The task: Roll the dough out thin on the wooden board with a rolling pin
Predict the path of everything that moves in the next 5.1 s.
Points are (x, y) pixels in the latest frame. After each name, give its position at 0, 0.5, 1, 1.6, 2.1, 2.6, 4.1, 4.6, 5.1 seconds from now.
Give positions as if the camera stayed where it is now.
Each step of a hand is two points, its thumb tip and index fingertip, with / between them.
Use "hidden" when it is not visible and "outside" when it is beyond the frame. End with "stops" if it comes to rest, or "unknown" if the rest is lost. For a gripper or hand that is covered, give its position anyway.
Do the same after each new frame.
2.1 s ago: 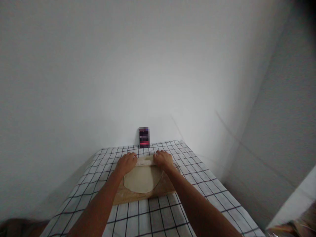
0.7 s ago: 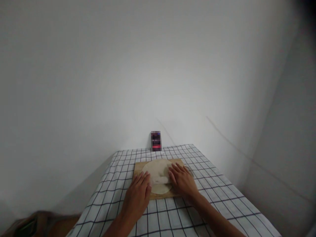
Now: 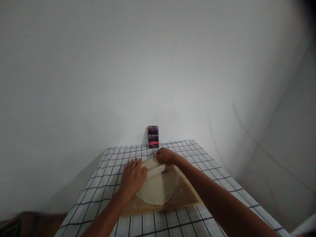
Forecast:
pale wooden rolling pin: (155, 171) (158, 177) (159, 192) (159, 171) (154, 165) (159, 173) (151, 162) (161, 175) (163, 197)
left hand: (144, 168)/(142, 162) (147, 173)/(146, 165) (149, 182)/(150, 172) (151, 165)/(149, 163) (149, 153)/(144, 160) (153, 165)/(151, 159) (147, 152)/(144, 156) (156, 174)/(154, 165) (153, 224)/(161, 198)
right hand: (156, 155)/(157, 156) (166, 168)/(163, 163) (167, 210)/(164, 185) (159, 154)/(158, 153) (153, 147)/(158, 152) (164, 160)/(164, 159) (155, 147)/(158, 149) (170, 171)/(166, 164) (176, 190)/(175, 192)

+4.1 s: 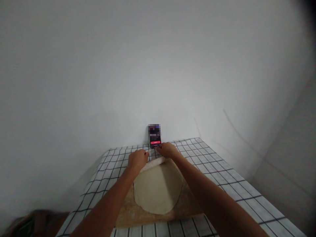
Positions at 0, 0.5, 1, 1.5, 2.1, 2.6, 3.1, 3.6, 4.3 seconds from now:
pale wooden rolling pin: (153, 164) (163, 179) (165, 207) (166, 186) (166, 183) (164, 190) (162, 170) (162, 172) (163, 179)
left hand: (148, 152)/(145, 157) (157, 178)/(155, 168) outside/(162, 208) (162, 176)/(162, 164) (161, 173)/(158, 161) (158, 187)/(157, 171) (154, 153)/(154, 156) (153, 157)/(152, 158) (154, 175)/(150, 166)
right hand: (156, 148)/(160, 149) (173, 175)/(169, 167) (179, 198)/(179, 200) (177, 173)/(178, 176) (174, 169)/(171, 164) (173, 180)/(171, 170) unknown

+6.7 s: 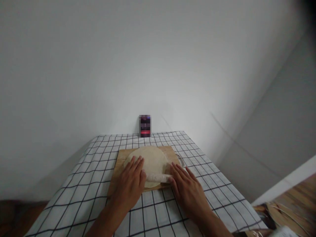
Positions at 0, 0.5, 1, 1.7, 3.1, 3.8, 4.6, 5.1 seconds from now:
pale wooden rolling pin: (156, 178) (152, 164) (157, 172) (151, 160) (147, 159) (156, 167) (148, 156) (144, 155)
left hand: (144, 172)/(145, 160) (143, 161)/(141, 154) (146, 165)/(146, 154) (145, 159)/(143, 154) (141, 155)/(139, 152) (152, 169)/(149, 158) (140, 153)/(141, 154) (135, 148)/(137, 150)
right hand: (170, 177)/(167, 165) (156, 146)/(155, 147) (171, 169)/(168, 161) (151, 144)/(151, 146) (147, 141)/(149, 145) (169, 162)/(166, 153) (149, 139)/(154, 146) (145, 140)/(149, 143)

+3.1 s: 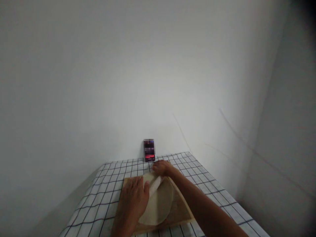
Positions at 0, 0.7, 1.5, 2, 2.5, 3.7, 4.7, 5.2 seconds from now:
pale wooden rolling pin: (153, 188) (163, 198) (154, 185) (151, 182) (155, 184) (150, 175) (158, 202) (156, 186)
left hand: (147, 183)/(145, 180) (158, 201)/(155, 187) (146, 181)/(147, 182) (141, 176)/(143, 178) (146, 182)/(146, 179) (142, 166)/(139, 174) (152, 213)/(152, 197) (147, 174)/(145, 167)
right hand: (153, 167)/(155, 170) (176, 191)/(172, 180) (154, 164)/(160, 172) (151, 165)/(155, 168) unknown

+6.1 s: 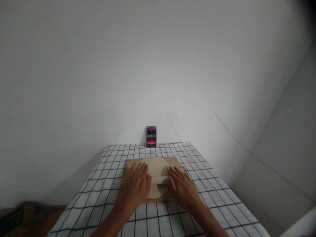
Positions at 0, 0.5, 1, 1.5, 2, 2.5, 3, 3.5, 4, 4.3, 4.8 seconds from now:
pale wooden rolling pin: (159, 180) (157, 178) (155, 167) (158, 184) (159, 191) (156, 165) (157, 166) (158, 183) (155, 188) (150, 180) (149, 167)
left hand: (148, 176)/(150, 167) (152, 170)/(148, 159) (150, 154)/(147, 149) (152, 185)/(153, 169) (148, 200)/(153, 182) (151, 151)/(150, 152) (149, 155)/(149, 155) (154, 188)/(155, 172) (143, 193)/(150, 186) (142, 175)/(144, 166) (142, 152)/(142, 152)
right hand: (170, 178)/(166, 170) (167, 166)/(164, 163) (163, 151)/(163, 153) (169, 181)/(165, 172) (170, 196)/(166, 180) (163, 146)/(164, 152) unknown

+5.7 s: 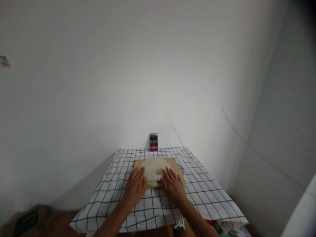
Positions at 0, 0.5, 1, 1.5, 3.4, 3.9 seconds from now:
pale wooden rolling pin: (154, 178) (154, 169) (153, 163) (154, 166) (155, 164) (157, 174)
left hand: (145, 178)/(145, 169) (147, 160)/(147, 158) (146, 150)/(145, 153) (147, 157)/(146, 158) (147, 156)/(146, 157) (151, 179)/(152, 167)
right hand: (163, 178)/(162, 170) (160, 159)/(161, 161) (158, 151)/(161, 154) (161, 156)/(162, 158) (160, 155)/(161, 157) (165, 174)/(162, 168)

